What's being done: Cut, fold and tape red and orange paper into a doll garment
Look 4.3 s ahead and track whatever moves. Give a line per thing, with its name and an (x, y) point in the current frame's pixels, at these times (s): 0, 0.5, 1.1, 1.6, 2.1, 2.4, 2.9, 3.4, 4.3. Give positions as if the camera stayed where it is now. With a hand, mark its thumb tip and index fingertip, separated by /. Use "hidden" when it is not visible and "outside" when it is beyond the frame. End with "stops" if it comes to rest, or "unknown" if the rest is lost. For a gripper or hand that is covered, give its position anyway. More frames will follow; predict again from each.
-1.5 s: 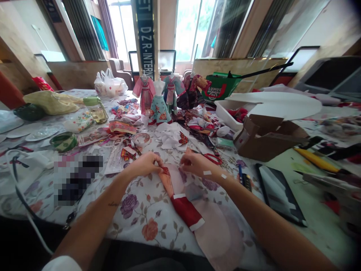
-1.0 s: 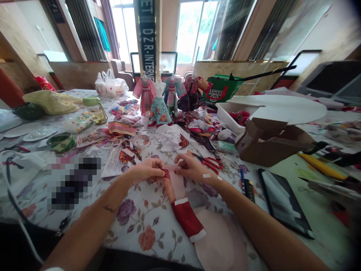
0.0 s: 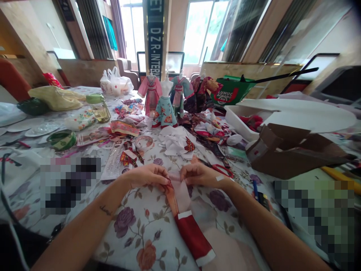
red, orange and pale pink paper doll garment: (189, 226) (189, 227) (189, 225) (196, 231) (195, 239) (194, 239) (193, 241) stops
left hand: (172, 183)/(169, 182) (167, 189)/(170, 184) (167, 179)/(166, 183) (173, 184)/(174, 187) (173, 189)/(172, 193) (171, 189)/(170, 194) (175, 192)/(171, 194) (174, 192)/(168, 193) (170, 193)/(169, 197)
right hand: (183, 182)/(184, 183) (184, 181)/(182, 184) (187, 187)/(185, 182) (189, 189)/(187, 182) (184, 187)/(183, 180) (181, 190)/(179, 180) (178, 191)/(176, 180) (177, 189)/(174, 179) (174, 193)/(174, 178)

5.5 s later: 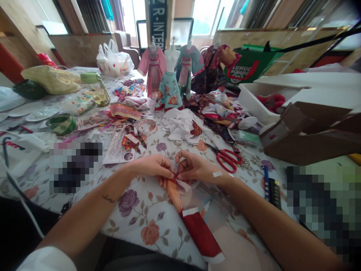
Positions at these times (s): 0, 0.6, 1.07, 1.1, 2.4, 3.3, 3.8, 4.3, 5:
red, orange and pale pink paper doll garment: (195, 224) (195, 224) (195, 224) (195, 224) (196, 223) (190, 201) (187, 200) (186, 200) (185, 198)
left hand: (175, 177)/(173, 181) (174, 177)/(173, 181) (173, 176)/(174, 180) (173, 176)/(174, 180) (180, 172)/(175, 178) (170, 157)/(166, 161) stops
right hand: (176, 177)/(178, 163) (176, 178)/(177, 164) (176, 175)/(175, 163) (176, 175)/(175, 163) (186, 189)/(188, 187) (182, 171)/(179, 171) (182, 178)/(179, 172) (182, 174)/(178, 171) (184, 174)/(177, 167)

